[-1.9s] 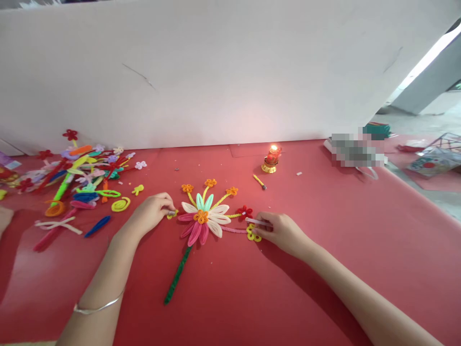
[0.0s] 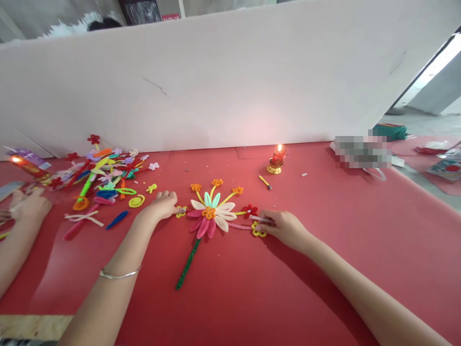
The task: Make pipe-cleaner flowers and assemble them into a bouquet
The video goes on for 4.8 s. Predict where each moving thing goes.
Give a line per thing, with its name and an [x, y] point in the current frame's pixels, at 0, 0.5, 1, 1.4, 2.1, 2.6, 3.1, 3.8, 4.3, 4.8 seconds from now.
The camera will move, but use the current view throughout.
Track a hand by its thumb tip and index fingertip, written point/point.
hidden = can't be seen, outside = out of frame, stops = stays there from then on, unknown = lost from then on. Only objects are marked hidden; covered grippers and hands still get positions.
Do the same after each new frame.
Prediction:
translucent hot glue stick: [259, 219] [253, 208] [253, 208] [259, 218] [257, 214] [259, 216] [258, 215] [258, 218] [257, 214] [264, 205]
left hand: [183, 209]/[176, 204] [183, 208]/[177, 206] [184, 207]/[183, 184] [182, 208]/[192, 184] [181, 205]/[201, 187] [179, 207]/[200, 185] [184, 209]/[196, 185] stops
right hand: [259, 225]/[267, 228] [257, 229]/[261, 223] [260, 228]/[256, 216] [262, 223]/[252, 211] [259, 228]/[257, 228] [261, 227]/[252, 223] [259, 227]/[253, 221] [258, 227]/[251, 215] [259, 228]/[256, 226] [258, 209]/[253, 207]

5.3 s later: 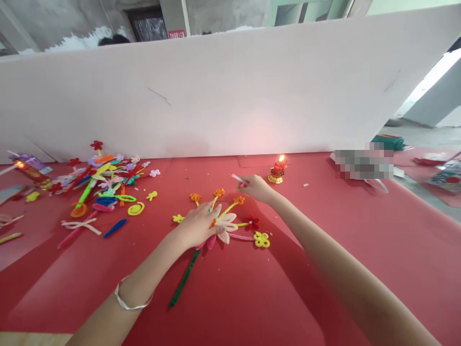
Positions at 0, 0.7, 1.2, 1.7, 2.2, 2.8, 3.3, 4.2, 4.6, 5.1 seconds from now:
multicolored pipe-cleaner flower bouquet with green stem: [214, 226] [210, 229] [210, 234] [211, 234] [211, 232] [211, 234] [209, 243] [210, 245] [209, 242] [207, 237]
translucent hot glue stick: [239, 179] [251, 213] [245, 223] [244, 224] [242, 229] [241, 222] [248, 212] [238, 220] [241, 214] [242, 215]
left hand: [223, 225]/[221, 206] [220, 212]/[218, 195] [224, 223]/[220, 205] [224, 223]/[220, 205] [224, 223]/[220, 205] [224, 223]/[221, 205] [226, 243]/[234, 223] [228, 244]/[233, 223] [223, 231]/[225, 214] [207, 214]/[210, 210]
right hand: [240, 191]/[238, 191] [245, 224]/[247, 221] [244, 237]/[234, 210] [244, 231]/[238, 214] [244, 233]/[241, 219] [243, 234]/[241, 223] [248, 214]/[242, 207] [244, 218]/[241, 212] [245, 215]/[243, 211] [247, 215]/[244, 212]

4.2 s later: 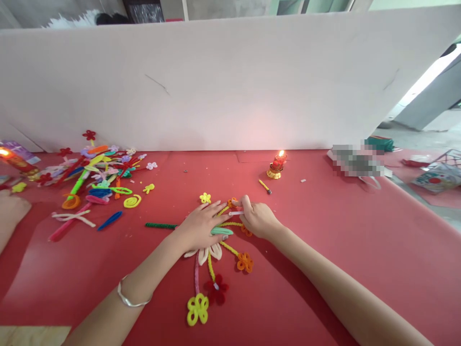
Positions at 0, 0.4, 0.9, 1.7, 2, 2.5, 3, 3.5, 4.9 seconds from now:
multicolored pipe-cleaner flower bouquet with green stem: [208, 238] [207, 234] [206, 230] [205, 230] [205, 231] [202, 228] [206, 224] [228, 235] [230, 238]
translucent hot glue stick: [236, 213] [240, 207] [241, 208] [238, 214] [237, 213] [255, 195] [256, 195] [258, 202] [238, 216]
left hand: [227, 237]/[231, 216] [222, 223]/[224, 208] [205, 207]/[208, 203] [206, 208]/[208, 202] [207, 208]/[209, 202] [173, 226]/[179, 218] [179, 220]/[178, 219] [195, 230]/[197, 230] [199, 232]/[199, 231]
right hand: [242, 211]/[240, 205] [244, 208]/[241, 205] [246, 209]/[243, 206] [245, 210]/[240, 205] [246, 213]/[240, 206] [254, 202]/[247, 198] [253, 202]/[249, 199] [252, 195]/[246, 210] [228, 215]/[238, 225]

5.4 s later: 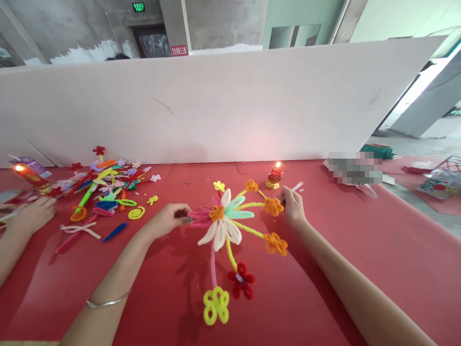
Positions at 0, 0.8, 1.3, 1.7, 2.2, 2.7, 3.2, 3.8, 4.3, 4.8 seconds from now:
multicolored pipe-cleaner flower bouquet with green stem: [218, 217] [198, 174] [199, 176] [203, 180] [201, 179] [218, 204] [218, 211] stops
translucent hot glue stick: [294, 190] [283, 198] [281, 198] [281, 198] [283, 196] [306, 181] [307, 166] [297, 164] stops
left hand: [194, 220]/[190, 221] [184, 198]/[184, 202] [185, 199]/[181, 204] [189, 201]/[182, 205] [187, 200]/[182, 204] [208, 219]/[203, 225] [213, 235]/[206, 241] stops
right hand: [282, 187]/[282, 200] [277, 189]/[277, 203] [276, 189]/[276, 204] [276, 189]/[276, 204] [280, 188]/[276, 199] [296, 187]/[296, 185] [309, 169]/[314, 170] [305, 158]/[303, 158] [308, 157]/[304, 157] unknown

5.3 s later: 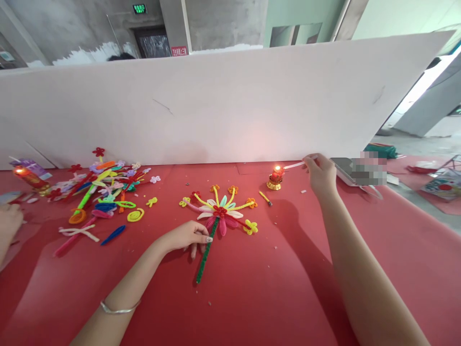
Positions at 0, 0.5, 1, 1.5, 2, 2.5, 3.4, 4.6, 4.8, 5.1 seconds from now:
translucent hot glue stick: [297, 165] [296, 162] [296, 162] [298, 171] [294, 170] [254, 215] [259, 224] [273, 272] [271, 302] [261, 279]
left hand: [214, 239]/[206, 244] [214, 239]/[206, 244] [214, 239]/[206, 244] [214, 239]/[206, 244] [214, 238]/[205, 244] [223, 227]/[217, 233] [223, 233]/[217, 246] [238, 254]/[232, 261] stops
right hand: [308, 160]/[303, 163] [305, 158]/[300, 159] [307, 156]/[303, 160] [308, 162]/[313, 170] [303, 166]/[306, 171] [266, 217]/[267, 216] [266, 225]/[261, 219] [276, 260]/[272, 259] [271, 288]/[265, 289] outside

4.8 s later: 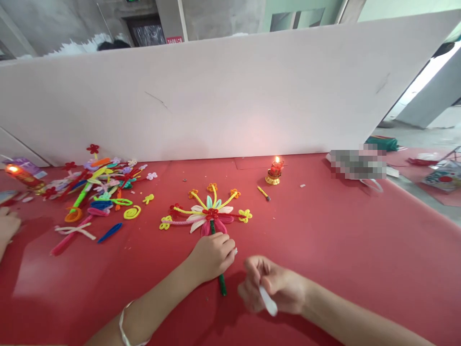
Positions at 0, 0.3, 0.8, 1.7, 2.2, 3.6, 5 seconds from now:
translucent hot glue stick: [267, 299] [256, 276] [244, 248] [235, 246] [230, 243] [231, 244] [231, 258]
left hand: [233, 247]/[227, 255] [232, 247]/[228, 255] [230, 240]/[223, 250] [229, 232]/[225, 236] [220, 227]/[228, 232] [219, 227]/[229, 237] [223, 235]/[223, 249]
right hand: [266, 286]/[260, 285] outside [255, 247]/[260, 264] [241, 250]/[234, 260] [240, 254]/[233, 262] [241, 252]/[233, 263] [237, 265]/[229, 273]

